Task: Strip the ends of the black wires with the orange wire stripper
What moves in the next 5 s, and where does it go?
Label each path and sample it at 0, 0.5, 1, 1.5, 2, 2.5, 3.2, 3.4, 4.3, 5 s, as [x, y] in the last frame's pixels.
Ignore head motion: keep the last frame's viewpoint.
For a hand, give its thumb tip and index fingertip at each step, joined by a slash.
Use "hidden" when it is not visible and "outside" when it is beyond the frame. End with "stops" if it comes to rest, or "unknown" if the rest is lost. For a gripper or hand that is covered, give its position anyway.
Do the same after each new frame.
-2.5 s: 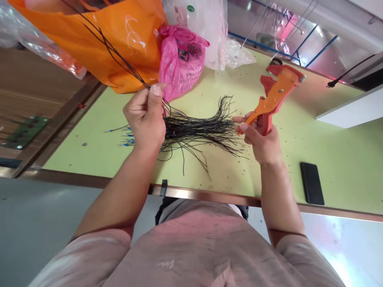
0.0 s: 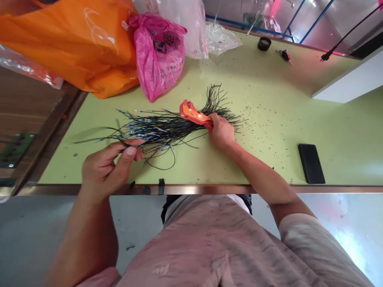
orange wire stripper: [196, 116] [207, 114] [240, 92] [253, 90] [254, 115] [239, 125] [234, 132] [232, 134] stops
small bunch of black wires: [133, 147] [135, 174] [166, 180] [175, 165] [184, 154] [181, 155] [178, 156] [178, 158] stops
left hand: [143, 151]/[146, 145] [135, 188]/[145, 163] [197, 146]/[205, 143] [215, 138]/[213, 139] [224, 129]/[223, 134] [215, 118]/[207, 127] [213, 124]/[208, 126] [212, 124]/[209, 127] [211, 127]/[204, 128] [212, 130]/[202, 132]
right hand: [208, 124]/[206, 121] [217, 126]/[213, 120] [233, 112]/[237, 105] [239, 112]/[242, 108] [239, 132]/[237, 131] [233, 146]/[229, 144] [232, 152]/[227, 149] [230, 153]/[225, 150] [224, 147]/[228, 156] [226, 153]/[226, 158]

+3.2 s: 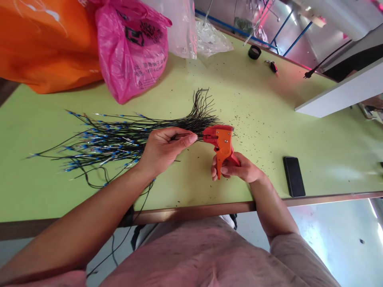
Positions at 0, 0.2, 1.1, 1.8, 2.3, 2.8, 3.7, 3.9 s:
orange wire stripper: [223, 147] [221, 150] [218, 150] [218, 151] [219, 147] [219, 143] [214, 148] [214, 147]
left hand: [200, 139]/[193, 140] [199, 139]/[194, 141] [197, 142]/[188, 142] [198, 146]/[185, 147] [196, 144]/[183, 146] [195, 139]/[181, 141] [195, 141]/[179, 143] [194, 142]/[179, 143]
right hand: [220, 172]/[214, 166] [218, 174]/[212, 168] [212, 166]/[215, 174] [213, 173]/[213, 176] [218, 167]/[203, 160] [223, 170]/[207, 160] [215, 172]/[207, 167] [216, 172]/[207, 167]

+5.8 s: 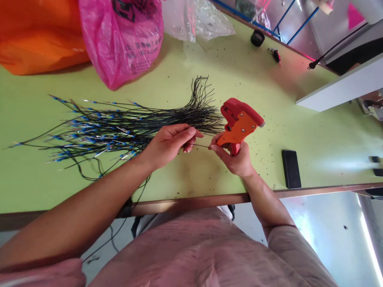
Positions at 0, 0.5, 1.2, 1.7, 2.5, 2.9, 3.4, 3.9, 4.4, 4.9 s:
orange wire stripper: [239, 128] [199, 190] [224, 138] [222, 137] [242, 132] [238, 131] [242, 133] [220, 139] [217, 140] [215, 144]
left hand: [202, 131]/[200, 140] [200, 126]/[200, 123] [196, 127]/[189, 130] [196, 128]/[193, 133] [210, 151]/[204, 156] [209, 144]/[203, 150] [206, 145]/[202, 147] [193, 125]/[188, 131] [198, 130]/[190, 137] [196, 137]/[186, 143]
right hand: [212, 146]/[214, 146] [213, 197]/[207, 191] [220, 168]/[214, 159] [219, 168]/[211, 158] [213, 148]/[212, 145] [210, 147]/[212, 145] [217, 146]/[216, 143] [217, 170]/[207, 158] [217, 172]/[205, 157] [211, 172]/[205, 167]

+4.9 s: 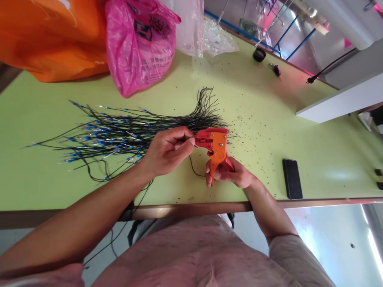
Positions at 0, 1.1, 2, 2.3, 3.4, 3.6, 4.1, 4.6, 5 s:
orange wire stripper: [218, 151] [221, 147] [228, 144] [221, 147] [218, 147] [218, 148] [219, 148] [219, 145] [222, 149]
left hand: [200, 143]/[191, 149] [199, 138]/[190, 147] [198, 131]/[196, 132] [199, 128]/[192, 133] [200, 138]/[192, 140] [200, 140]/[191, 142] [202, 138]/[188, 142] [201, 136]/[188, 141] [198, 130]/[189, 133]
right hand: [213, 178]/[207, 173] [219, 178]/[207, 171] [217, 175]/[215, 168] [216, 177]/[212, 167] [213, 175]/[208, 168] [213, 175]/[208, 169] [212, 171]/[212, 173] [214, 169]/[213, 172] [236, 180]/[213, 174]

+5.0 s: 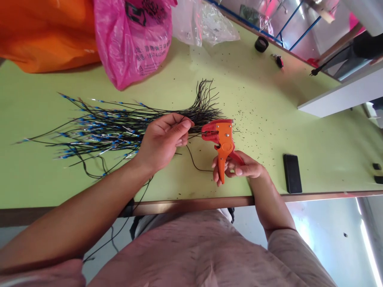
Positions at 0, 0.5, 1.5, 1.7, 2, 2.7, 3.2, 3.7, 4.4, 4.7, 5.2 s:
orange wire stripper: [223, 144] [218, 147] [249, 121] [252, 120] [254, 120] [262, 119] [253, 122] [227, 137] [220, 142] stops
black wire with blue tip: hidden hidden hidden hidden [189, 138] [188, 143] [195, 144] [189, 127] [188, 132] [187, 133] [184, 134]
left hand: [198, 124]/[189, 127] [196, 120]/[187, 124] [208, 180]/[213, 175] [195, 138]/[194, 133] [193, 139]/[196, 137] [191, 143]/[190, 144] [202, 146]/[199, 149] [201, 130]/[196, 130] [199, 136]/[194, 139] [199, 137]/[194, 140] [196, 140]/[189, 144]
right hand: [238, 176]/[214, 169] [227, 178]/[207, 160] [239, 144]/[232, 126] [240, 143]/[233, 124] [240, 144]/[234, 124] [246, 139]/[242, 120] [235, 146]/[231, 129] [229, 157]/[220, 151] [223, 160]/[213, 157] [222, 164]/[213, 162] [216, 165]/[212, 165]

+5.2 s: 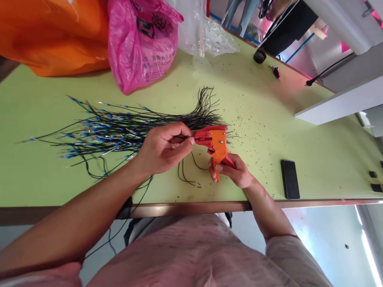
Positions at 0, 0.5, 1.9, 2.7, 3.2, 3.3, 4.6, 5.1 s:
orange wire stripper: [218, 147] [218, 148] [289, 125] [281, 125] [268, 125] [257, 126] [223, 145] [225, 145]
black wire with blue tip: [186, 137] [185, 140] [191, 156] stops
black wire with blue tip: hidden hidden hidden hidden [207, 135] [207, 134] [194, 131] [194, 133]
left hand: [196, 143]/[189, 147] [195, 145]/[188, 152] [202, 162]/[206, 145] [213, 144]/[207, 145] [210, 138]/[209, 135] [210, 135]/[208, 132] [202, 134]/[197, 139] [203, 136]/[198, 143]
right hand: [214, 168]/[211, 168] [213, 169]/[215, 172] [275, 135]/[262, 126] [265, 136]/[255, 127] [253, 139]/[245, 131] [244, 144]/[238, 135] [220, 172]/[211, 162] [218, 170]/[215, 167]

